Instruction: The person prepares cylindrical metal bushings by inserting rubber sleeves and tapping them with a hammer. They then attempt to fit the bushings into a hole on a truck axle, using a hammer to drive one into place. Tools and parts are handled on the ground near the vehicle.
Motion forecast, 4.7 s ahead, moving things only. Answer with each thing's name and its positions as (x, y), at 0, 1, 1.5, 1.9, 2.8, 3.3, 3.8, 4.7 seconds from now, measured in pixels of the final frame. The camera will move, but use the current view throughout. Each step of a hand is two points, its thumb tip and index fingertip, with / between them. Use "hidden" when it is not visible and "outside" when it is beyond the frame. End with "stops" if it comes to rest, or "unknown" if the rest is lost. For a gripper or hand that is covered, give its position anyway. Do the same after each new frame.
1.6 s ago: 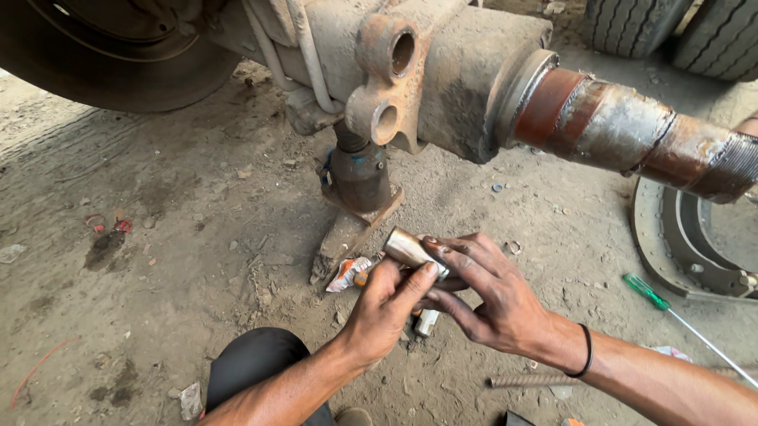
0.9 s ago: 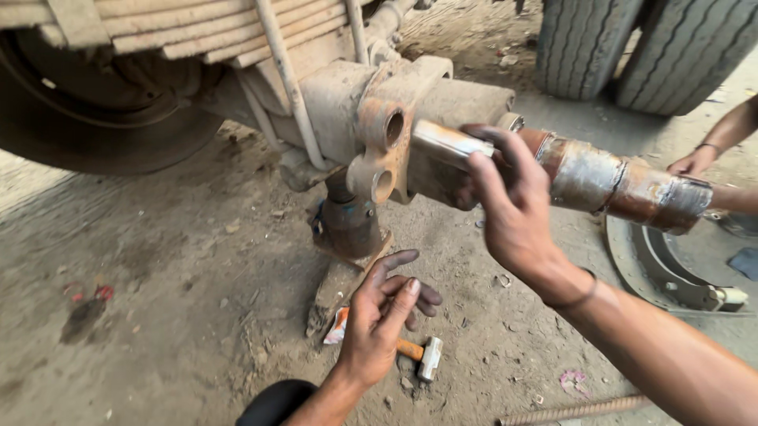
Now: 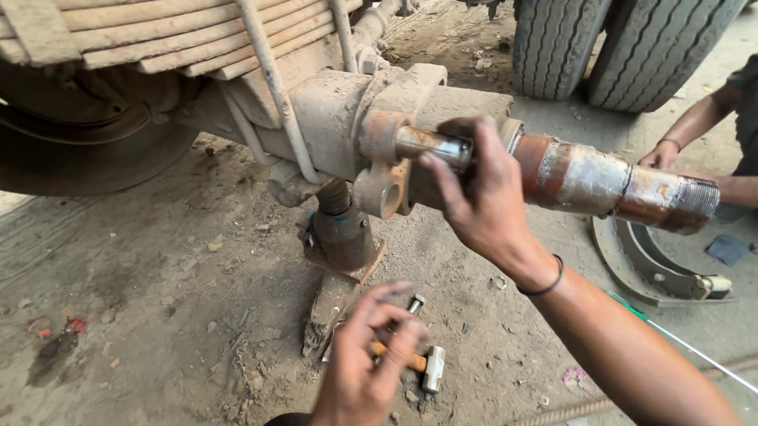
shiny cylindrical metal pin: (434, 147) (426, 152) (428, 157) (435, 156) (438, 161) (442, 173) (446, 165) (444, 161)
left hand: (407, 323)/(406, 289) (369, 116)/(405, 116) (371, 120)/(407, 119) (379, 117)/(414, 119) (366, 123)/(400, 119) (377, 128)/(409, 122) stops
right hand: (428, 157)/(447, 132) (443, 117)/(455, 154) (454, 118)/(456, 155) (460, 120)/(456, 148) (605, 74)/(533, 65) (517, 123)/(501, 41) (554, 118)/(506, 19) (484, 155)/(486, 55)

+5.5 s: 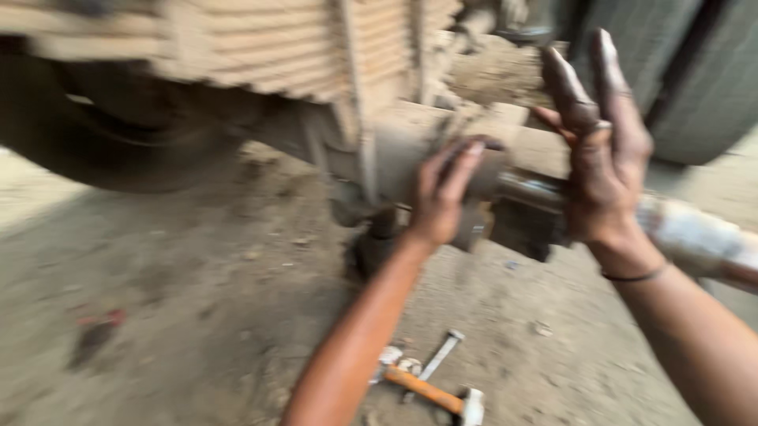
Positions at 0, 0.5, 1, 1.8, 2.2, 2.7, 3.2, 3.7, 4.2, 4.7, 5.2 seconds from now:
shiny cylindrical metal pin: (532, 189) (523, 163) stops
hammer with orange wooden handle: (444, 399) (444, 399) (444, 399) (444, 399) (444, 399) (444, 399) (444, 399) (443, 372) (465, 386) (558, 291) outside
dark grey rag with yellow print: hidden outside (251, 273) (336, 298) (363, 316) (398, 304) (362, 300) (374, 321) (368, 321) (358, 305) (377, 310)
left hand: (476, 146)/(493, 133) outside (257, 244)/(234, 219) (285, 290)/(306, 286) (353, 282)/(366, 268) (425, 292)/(414, 290) (380, 276)/(361, 272) (392, 303)/(378, 291) (383, 301)/(373, 294) (366, 284)/(358, 276) (401, 301)/(390, 291)
right hand: (608, 138)/(610, 58) (712, 171)/(713, 77) (436, 331)/(406, 246) (347, 349)/(350, 336) (390, 328)/(397, 278) (417, 336)/(414, 334) (392, 352)/(401, 351) (421, 359)/(415, 361) (434, 359)/(422, 361) (464, 321)/(451, 312) (597, 263)/(562, 255)

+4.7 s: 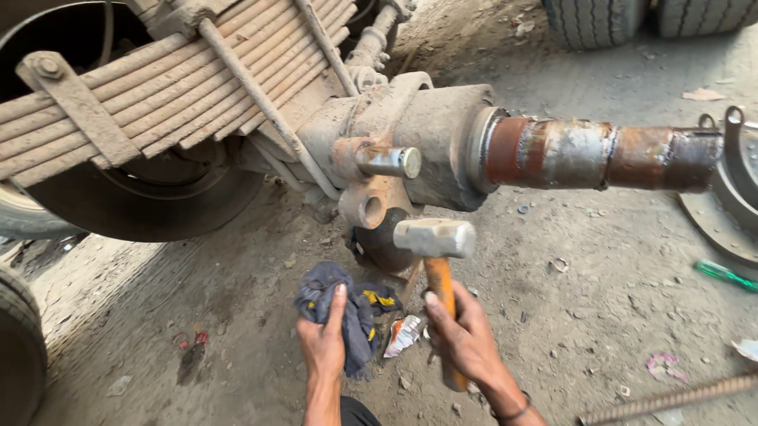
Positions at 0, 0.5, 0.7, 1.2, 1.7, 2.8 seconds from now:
hammer with orange wooden handle: (439, 275) (497, 210) (436, 198) (424, 196) (415, 208) (427, 193)
dark grey rag with yellow print: (341, 310) (366, 310) (370, 313) (372, 319) (375, 319) (380, 321)
left hand: (341, 291)/(340, 284) (384, 297)/(379, 289) (387, 303)/(383, 294) (393, 308)/(385, 291) (395, 310)/(385, 292) (398, 317)/(391, 293)
right hand: (432, 307)/(427, 299) (492, 234)/(476, 230) (442, 216)/(440, 216) (434, 210)/(438, 217) (442, 219)/(443, 228) (452, 221)/(455, 228)

